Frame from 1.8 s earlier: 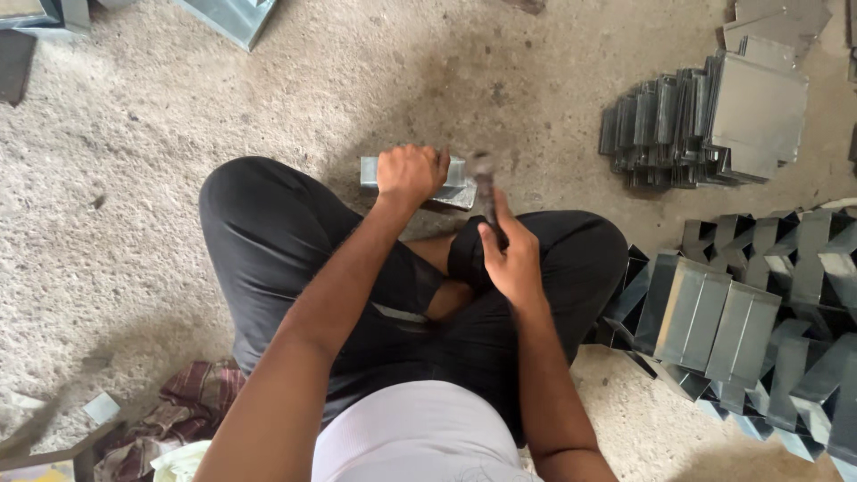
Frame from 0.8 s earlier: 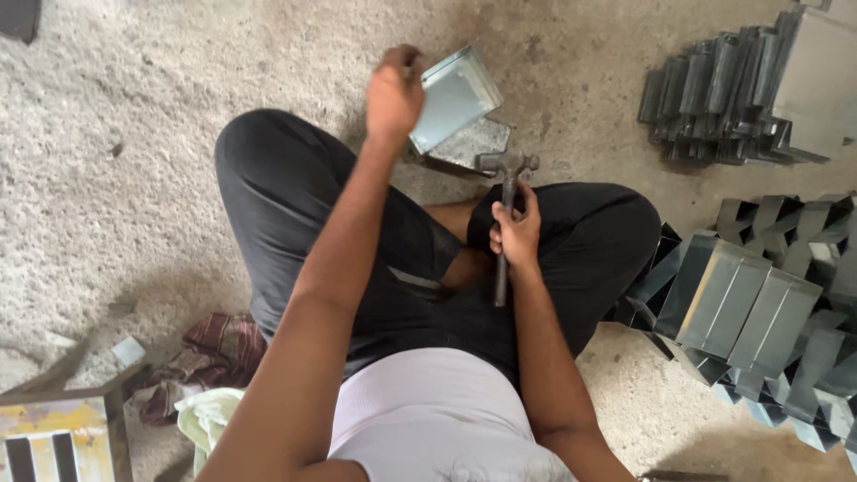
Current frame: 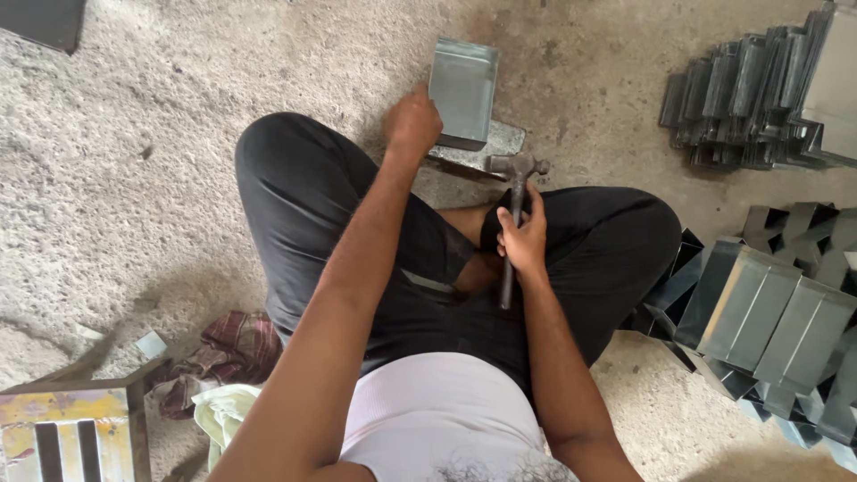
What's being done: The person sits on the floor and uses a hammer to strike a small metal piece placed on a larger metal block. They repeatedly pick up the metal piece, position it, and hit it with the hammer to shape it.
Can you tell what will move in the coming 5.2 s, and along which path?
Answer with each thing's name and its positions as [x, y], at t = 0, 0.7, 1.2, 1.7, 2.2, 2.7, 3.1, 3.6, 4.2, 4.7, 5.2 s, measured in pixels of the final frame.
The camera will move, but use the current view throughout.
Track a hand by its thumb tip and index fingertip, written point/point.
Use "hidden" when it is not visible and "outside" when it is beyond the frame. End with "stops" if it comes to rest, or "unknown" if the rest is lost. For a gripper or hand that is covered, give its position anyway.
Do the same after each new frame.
ball-peen hammer: [516, 214] [512, 215] [512, 234] [538, 216] [559, 206] [559, 206] [522, 202] [543, 194] [528, 211] [658, 200] [583, 187]
folded sheet-metal tray: [462, 92] [459, 92] outside hidden hidden hidden hidden hidden hidden hidden hidden
folded sheet-metal tray: [749, 308] [749, 308] [749, 308] [749, 308] [752, 330] [480, 161] [461, 162] [461, 164] [464, 165] [469, 132] [468, 134]
left hand: [428, 106]/[422, 94] [432, 124]/[411, 87] [354, 21]/outside [426, 95]/[429, 82] [494, 137]/[492, 128] [478, 127]/[488, 129] [464, 132]/[462, 111] [469, 134]/[487, 121] [475, 137]/[491, 130] [497, 135]/[500, 123] [496, 136]/[498, 127]
right hand: [499, 210]/[526, 183] [497, 211]/[521, 187] [496, 223]/[524, 197] [523, 217]/[543, 195] [742, 293]/[775, 290] [528, 221]/[532, 208] [509, 211]/[531, 172] [527, 205]/[546, 180] [521, 213]/[541, 191] [622, 236]/[665, 200] [570, 216]/[593, 184]

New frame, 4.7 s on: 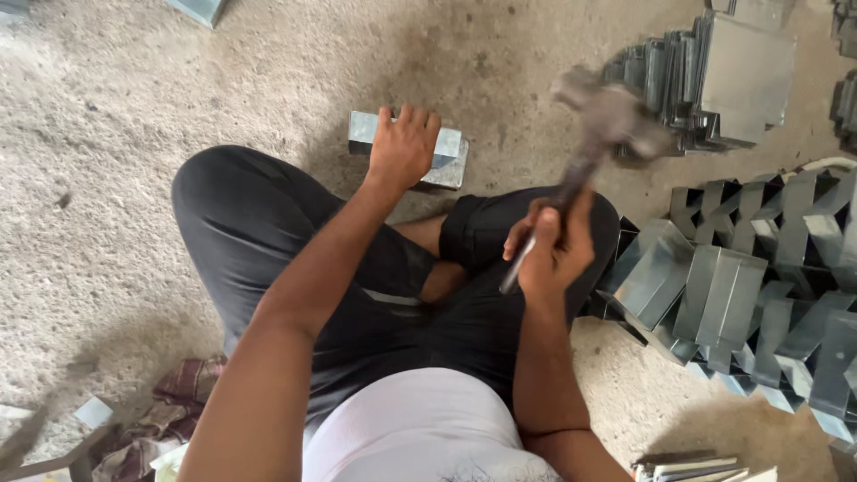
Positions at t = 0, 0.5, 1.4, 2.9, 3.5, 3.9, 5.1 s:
ball-peen hammer: [576, 181] [512, 178] [528, 215] [477, 176] [484, 210] [479, 201] [499, 227]
folded sheet-metal tray: [404, 139] [403, 141] [452, 137] [457, 133] [417, 145] [401, 125] [412, 159]
left hand: [428, 139]/[429, 127] [427, 140]/[428, 131] [409, 145]/[407, 114] [418, 154]/[415, 135] [387, 140]/[387, 100] [424, 172]/[424, 157] [445, 140]/[417, 153]
right hand: [549, 218]/[582, 180] [504, 206]/[521, 174] [507, 226]/[535, 196] [473, 189]/[482, 151] [476, 214]/[492, 185] [473, 215]/[493, 187] [485, 246]/[505, 217]

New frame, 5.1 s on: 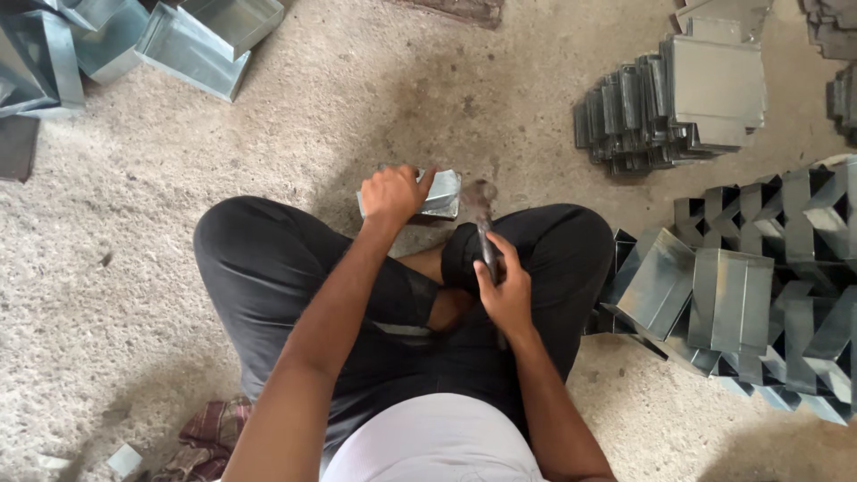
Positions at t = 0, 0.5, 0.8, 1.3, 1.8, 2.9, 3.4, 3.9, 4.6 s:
ball-peen hammer: [487, 244] [528, 262] [456, 237] [472, 232] [526, 219] [478, 225] [465, 220] [494, 210] [514, 191]
folded sheet-metal tray: [410, 193] [434, 170] [434, 174] [441, 176] [384, 167] [404, 210] [405, 215] [395, 182] [397, 182]
left hand: [432, 170]/[409, 185] [400, 178]/[396, 170] [402, 180]/[397, 171] [406, 181]/[401, 171] [422, 173]/[414, 177] [400, 182]/[418, 162] [413, 187]/[426, 168] [419, 176]/[423, 159] [420, 172]/[417, 168]
right hand: [476, 263]/[491, 234] [514, 297]/[548, 265] [454, 270]/[464, 240] [471, 262]/[481, 242] [512, 246]/[530, 224] [466, 236]/[483, 216] [462, 232]/[465, 207] [484, 231]/[498, 206] [501, 221]/[518, 193]

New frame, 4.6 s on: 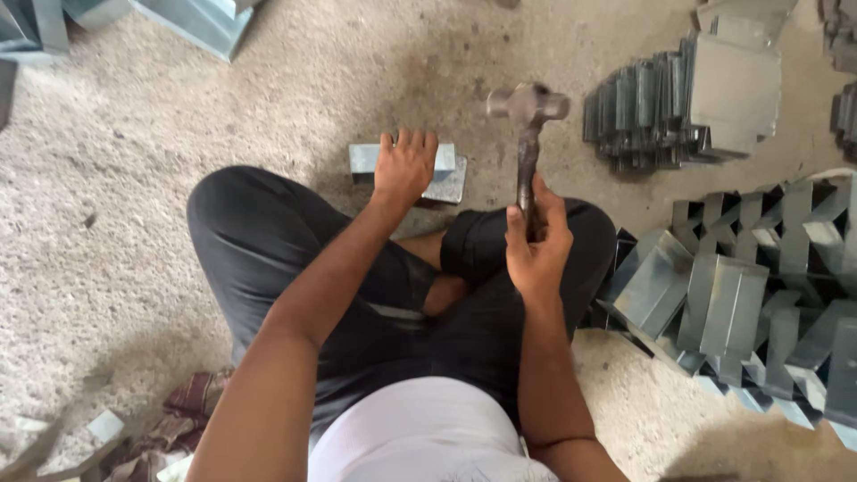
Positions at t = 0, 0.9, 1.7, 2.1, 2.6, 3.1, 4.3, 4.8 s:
ball-peen hammer: [526, 181] [547, 211] [499, 173] [469, 177] [505, 198] [518, 174] [489, 200] [514, 207]
folded sheet-metal tray: [402, 161] [454, 144] [457, 135] [463, 136] [468, 140] [411, 167] [399, 155] [404, 166]
left hand: [426, 152]/[423, 148] [424, 156]/[417, 132] [434, 158]/[419, 142] [435, 158]/[421, 140] [437, 153]/[426, 126] [431, 147]/[430, 143] [434, 166]/[423, 150] [434, 144]/[422, 157]
right hand: [510, 210]/[531, 182] [525, 229]/[555, 199] [485, 226]/[509, 181] [464, 221]/[472, 178] [495, 220]/[510, 183] [505, 202]/[527, 162] [481, 212]/[497, 188] [494, 236]/[539, 202]

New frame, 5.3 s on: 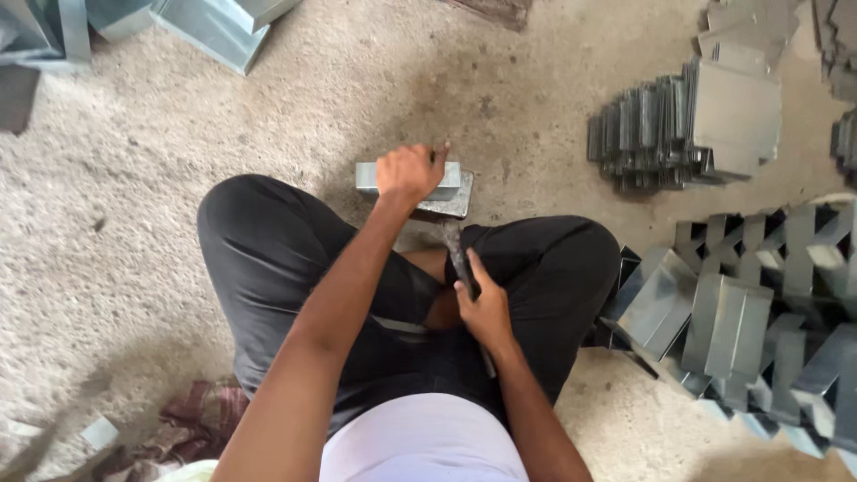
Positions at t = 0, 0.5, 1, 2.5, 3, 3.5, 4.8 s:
ball-peen hammer: [467, 281] [611, 322] [485, 219] [496, 195] [484, 199] [515, 191] [491, 194]
folded sheet-metal tray: [407, 179] [446, 142] [448, 146] [404, 167] [419, 183] [419, 168] [409, 171]
left hand: [441, 142]/[425, 156] [411, 157]/[407, 147] [412, 154]/[410, 147] [433, 178]/[412, 132] [436, 195]/[423, 142] [385, 171]/[382, 141] [302, 109]/[327, 110]
right hand: [457, 273]/[471, 239] [547, 329]/[603, 306] [473, 244]/[493, 206] [488, 212]/[503, 175] [480, 216]/[484, 180] [503, 222]/[525, 183] [483, 213]/[500, 184]

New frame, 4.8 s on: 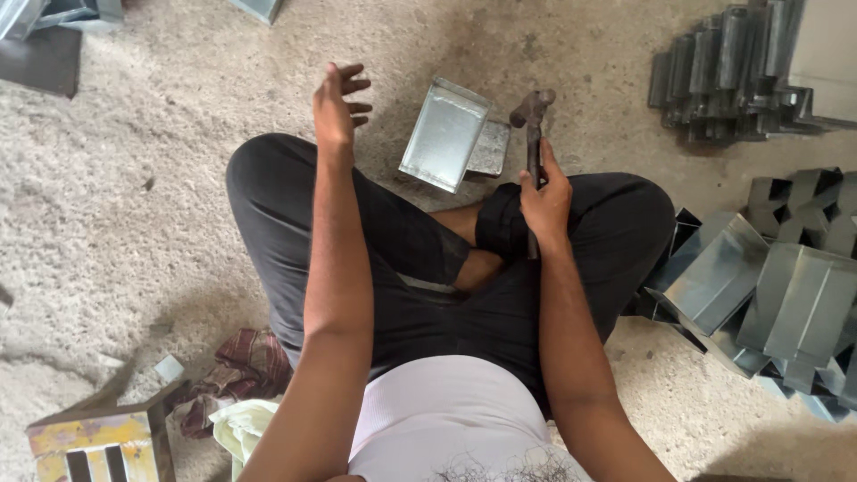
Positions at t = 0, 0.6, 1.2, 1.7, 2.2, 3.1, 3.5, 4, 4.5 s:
ball-peen hammer: [533, 158] [537, 161] [516, 176] [507, 186] [499, 183] [517, 206] [517, 213] [524, 224] [524, 224]
folded sheet-metal tray: [445, 135] [441, 143] [460, 107] [498, 127] [503, 113] [402, 115] outside hidden hidden
folded sheet-metal tray: [803, 303] [803, 303] [803, 303] [803, 303] [803, 303] [803, 303] [803, 303] [803, 303] [829, 340]
left hand: [331, 73]/[358, 73] [408, 128]/[368, 99] [483, 106]/[500, 56] [527, 107]/[521, 86] [538, 90]/[519, 70] [370, 105]/[353, 74] [220, 29]/outside [400, 91]/[392, 81] [465, 121]/[468, 115]
right hand: [524, 179]/[544, 147] [524, 174]/[551, 137] [506, 184]/[518, 153] [500, 200]/[514, 165] [487, 192]/[493, 170] [505, 208]/[523, 182] [507, 218]/[527, 193] [556, 212]/[570, 193] [797, 305]/[821, 308]

